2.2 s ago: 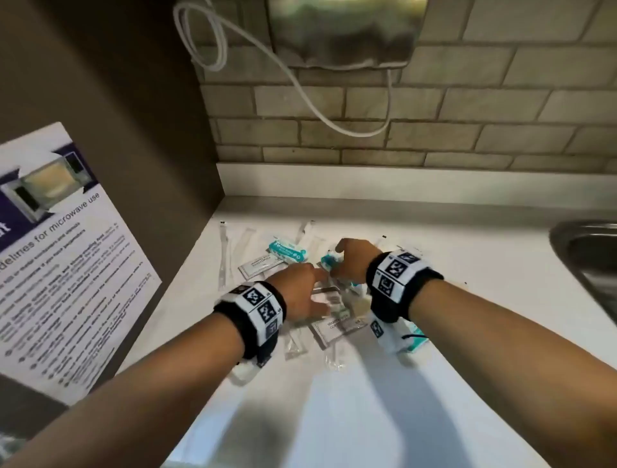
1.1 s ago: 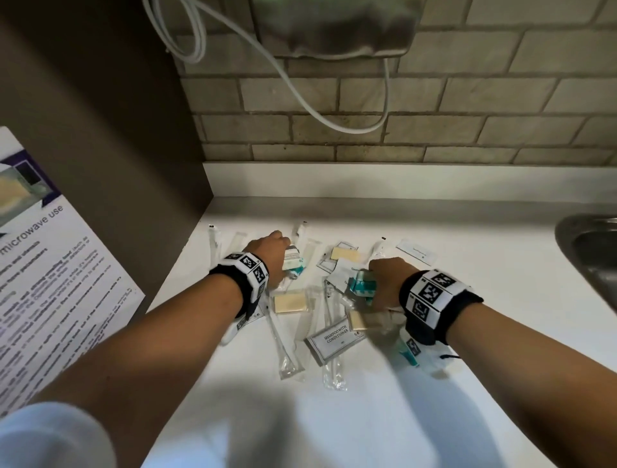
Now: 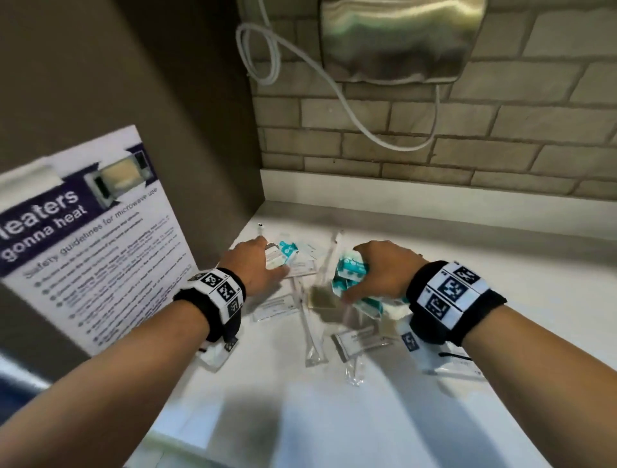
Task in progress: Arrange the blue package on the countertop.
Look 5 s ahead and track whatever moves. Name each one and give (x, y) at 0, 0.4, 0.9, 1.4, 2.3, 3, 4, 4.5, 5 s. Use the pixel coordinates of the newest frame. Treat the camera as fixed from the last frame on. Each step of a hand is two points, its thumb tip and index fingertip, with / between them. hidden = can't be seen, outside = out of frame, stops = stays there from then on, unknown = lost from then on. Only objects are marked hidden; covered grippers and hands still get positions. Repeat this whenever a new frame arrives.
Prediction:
teal and white package: (281, 254) (267, 241) (297, 249) (259, 252) (230, 261) (218, 273) stops
teal and white package: hidden hidden hidden hidden (257, 259) (257, 259) (253, 263) (250, 273) (246, 291)
teal and white package: hidden hidden hidden hidden hidden hidden (279, 242) (258, 252) (239, 262)
teal and white package: hidden hidden hidden hidden (247, 238) (267, 236) hidden hidden hidden
teal and white package: (350, 269) (307, 214) (309, 217) (296, 216) (253, 231) (269, 230) (260, 235) stops
left hand: (291, 267)/(268, 251) (277, 255)/(255, 243) (312, 269)/(302, 246) (266, 274)/(263, 253) (253, 282)/(251, 267) (265, 241)/(265, 219) (248, 274)/(256, 249) (229, 272)/(258, 263) (232, 287)/(246, 277)
right hand: (339, 300)/(356, 280) (294, 238)/(306, 221) (298, 239)/(309, 225) (288, 237)/(298, 224) (256, 244)/(260, 221) (301, 258)/(298, 261) (275, 261)/(284, 234) (262, 249)/(265, 227) (246, 269)/(252, 267)

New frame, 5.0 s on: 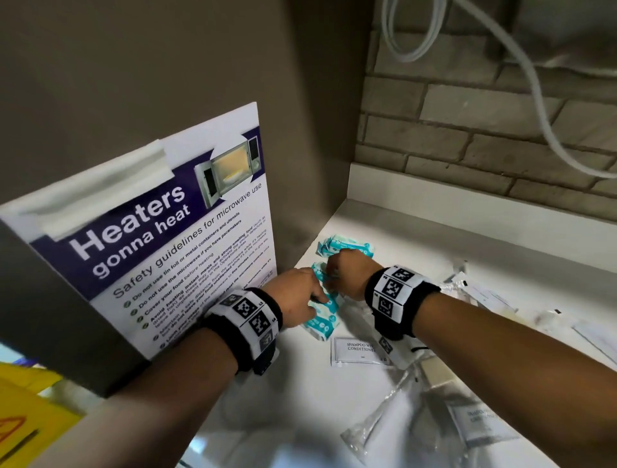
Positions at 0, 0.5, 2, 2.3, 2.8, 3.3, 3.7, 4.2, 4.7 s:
teal and white package: (326, 311) (323, 304) (323, 304) (323, 304) (323, 304) (323, 304) (329, 295) (330, 285) (330, 281)
teal and white package: (323, 275) (338, 283) (338, 283) (338, 283) (338, 283) (331, 281) (325, 261) stops
teal and white package: hidden hidden (343, 259) (346, 256) (347, 253) (330, 246) stops
teal and white package: (345, 246) (349, 244) (338, 238) (338, 235) (338, 234) (346, 234) stops
left hand: (314, 305)/(329, 295) (327, 255)/(337, 252) (341, 268)/(343, 249) (347, 265)/(345, 247) (347, 260)/(346, 242) (324, 281)/(329, 283) (332, 292)/(331, 271) (328, 283)/(331, 271) (331, 283)/(326, 266)
right hand: (330, 285)/(335, 282) (351, 257)/(353, 231) (347, 243)/(341, 236) (347, 239)/(342, 233) (349, 236)/(342, 231) (337, 281)/(326, 277) (334, 268)/(339, 272) (333, 265)/(331, 266) (334, 262)/(326, 258)

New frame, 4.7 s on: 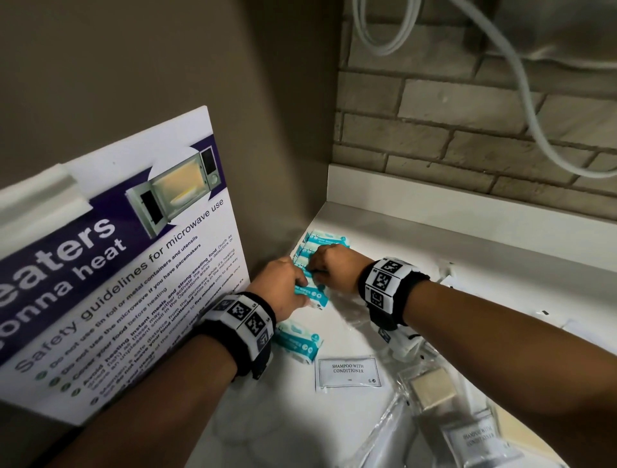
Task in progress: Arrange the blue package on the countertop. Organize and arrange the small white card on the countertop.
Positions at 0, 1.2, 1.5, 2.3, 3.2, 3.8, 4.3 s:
teal and white package: (298, 344) (305, 317) (305, 315) (283, 302) stops
teal and white package: (311, 294) (311, 293) (311, 291) (299, 286) stops
small white cards: hidden hidden hidden hidden (486, 256) (483, 268) (531, 272)
shampoo sachet: hidden hidden hidden (434, 331) (490, 301) (493, 320) (544, 327)
left hand: (312, 298)/(307, 278) (317, 315)/(294, 280) (317, 313)/(296, 289) (385, 317)/(382, 306) (432, 334)/(423, 300) (453, 347)/(425, 334) (499, 366)/(491, 348)
right hand: (315, 274)/(306, 269) (309, 290)/(304, 278) (313, 291)/(305, 277) (466, 301)/(464, 284) (494, 271)/(489, 257) (490, 285)/(484, 267) (541, 289)/(532, 271)

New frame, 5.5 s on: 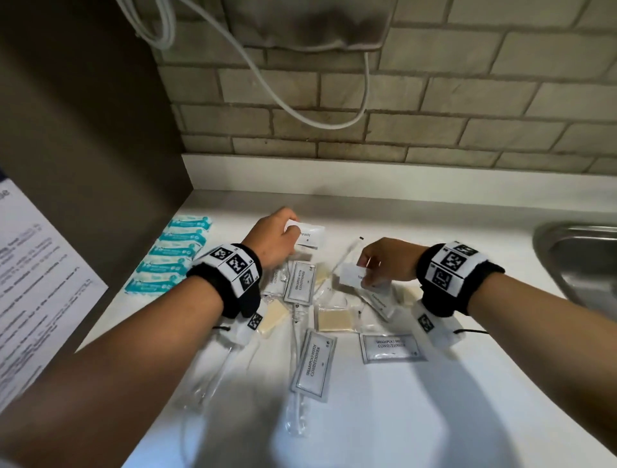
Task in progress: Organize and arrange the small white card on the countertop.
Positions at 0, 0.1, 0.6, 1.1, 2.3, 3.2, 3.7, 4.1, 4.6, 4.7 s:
small white cards: (352, 276) (362, 284) (353, 297) (359, 295) (361, 242) (232, 222) (215, 230) (237, 239) (238, 257) (235, 266)
small white card: (307, 234) (316, 240) (323, 266) (325, 269) (331, 241) hidden hidden hidden hidden hidden
shampoo sachet: (209, 321) (209, 321) (209, 321) (209, 321) (209, 321) (209, 321) (210, 323) (270, 327) (274, 324) (274, 324)
shampoo sachet: (314, 364) (314, 364) (314, 364) (314, 364) (314, 364) (314, 364) (327, 380) (352, 382) (358, 381) (358, 381)
wrapped soap bar: (273, 316) (273, 316) (273, 316) (273, 316) (273, 316) (273, 316) (303, 329) (329, 341) hidden hidden
toothbrush in clear wrapper: (214, 376) (214, 376) (214, 376) (214, 376) (214, 376) (214, 376) (212, 372) (274, 385) (282, 391) (282, 391)
toothbrush in clear wrapper: (297, 371) (297, 371) (297, 371) (297, 371) (297, 371) (297, 371) (305, 393) (316, 387) (313, 395) (313, 395)
left hand: (295, 227)/(300, 225) (305, 230)/(309, 227) (308, 255)/(323, 245) (309, 260)/(324, 251) (318, 233)/(330, 227) (229, 215)/(233, 206) (213, 222)/(218, 213) (233, 230)/(240, 221) (239, 253)/(240, 242) (235, 260)/(234, 248)
right hand: (364, 283)/(361, 275) (375, 295)/(367, 279) (366, 305)/(365, 296) (372, 311)/(363, 291) (373, 251)/(365, 233) (262, 230)/(267, 203) (217, 325)/(231, 284) (276, 323)/(288, 293) (235, 283)/(257, 230) (243, 288)/(252, 242)

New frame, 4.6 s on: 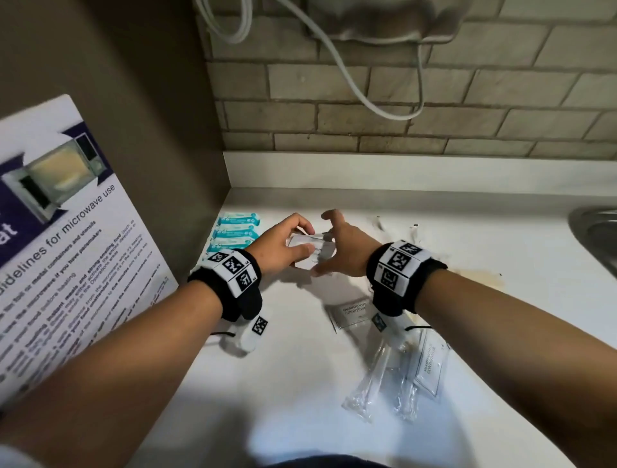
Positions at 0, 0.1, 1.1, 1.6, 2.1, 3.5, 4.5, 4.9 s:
small white cards: (310, 249) (308, 259) (313, 278) (310, 277) (307, 276) (291, 227) (291, 227) (311, 229)
left hand: (313, 245)/(312, 234) (310, 252)/(307, 240) (310, 284)/(310, 273) (295, 282)/(304, 271) (294, 271)/(296, 265) (280, 220)/(272, 212) (277, 218)/(270, 218) (306, 222)/(298, 214)
right hand: (313, 274)/(324, 222) (318, 279)/(319, 235) (320, 282)/(320, 269) (320, 277)/(314, 265) (328, 273)/(323, 270) (302, 227)/(305, 228) (303, 223)/(301, 217) (319, 232)/(318, 224)

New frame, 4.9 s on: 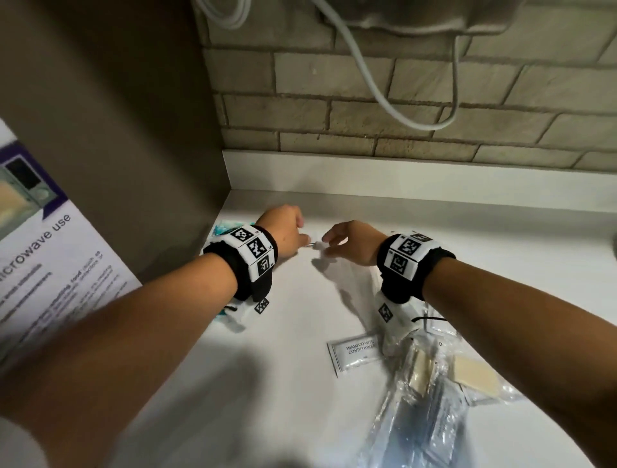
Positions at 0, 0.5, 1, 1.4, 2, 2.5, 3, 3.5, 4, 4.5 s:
small white cards: (315, 245) (296, 240) stops
shampoo sachet: (355, 352) (374, 347) (367, 341) (397, 306) hidden hidden (431, 333) (408, 332) (418, 322) (423, 281)
shampoo sachet: (444, 422) (444, 422) (444, 422) (444, 422) (445, 419) (455, 394) (428, 332) hidden hidden hidden
shampoo sachet: hidden hidden hidden (422, 281) hidden hidden (455, 293) (433, 300) (429, 288) (439, 289)
left hand: (310, 240)/(301, 229) (371, 367)/(355, 327) (362, 358)/(350, 335) (401, 329)/(387, 321) (467, 442)/(434, 380) (461, 429)/(441, 406) (439, 357)/(430, 333) (420, 328)/(422, 292) (456, 307)/(443, 298) (436, 280)/(431, 258)
right hand: (324, 252)/(324, 242) (413, 323)/(394, 316) (426, 330)/(398, 299) (439, 287)/(429, 273) (478, 333)/(431, 308) (478, 330)/(465, 310) (462, 323)/(469, 297) (447, 330)/(448, 307) (440, 330)/(442, 290) (499, 386)/(478, 352)

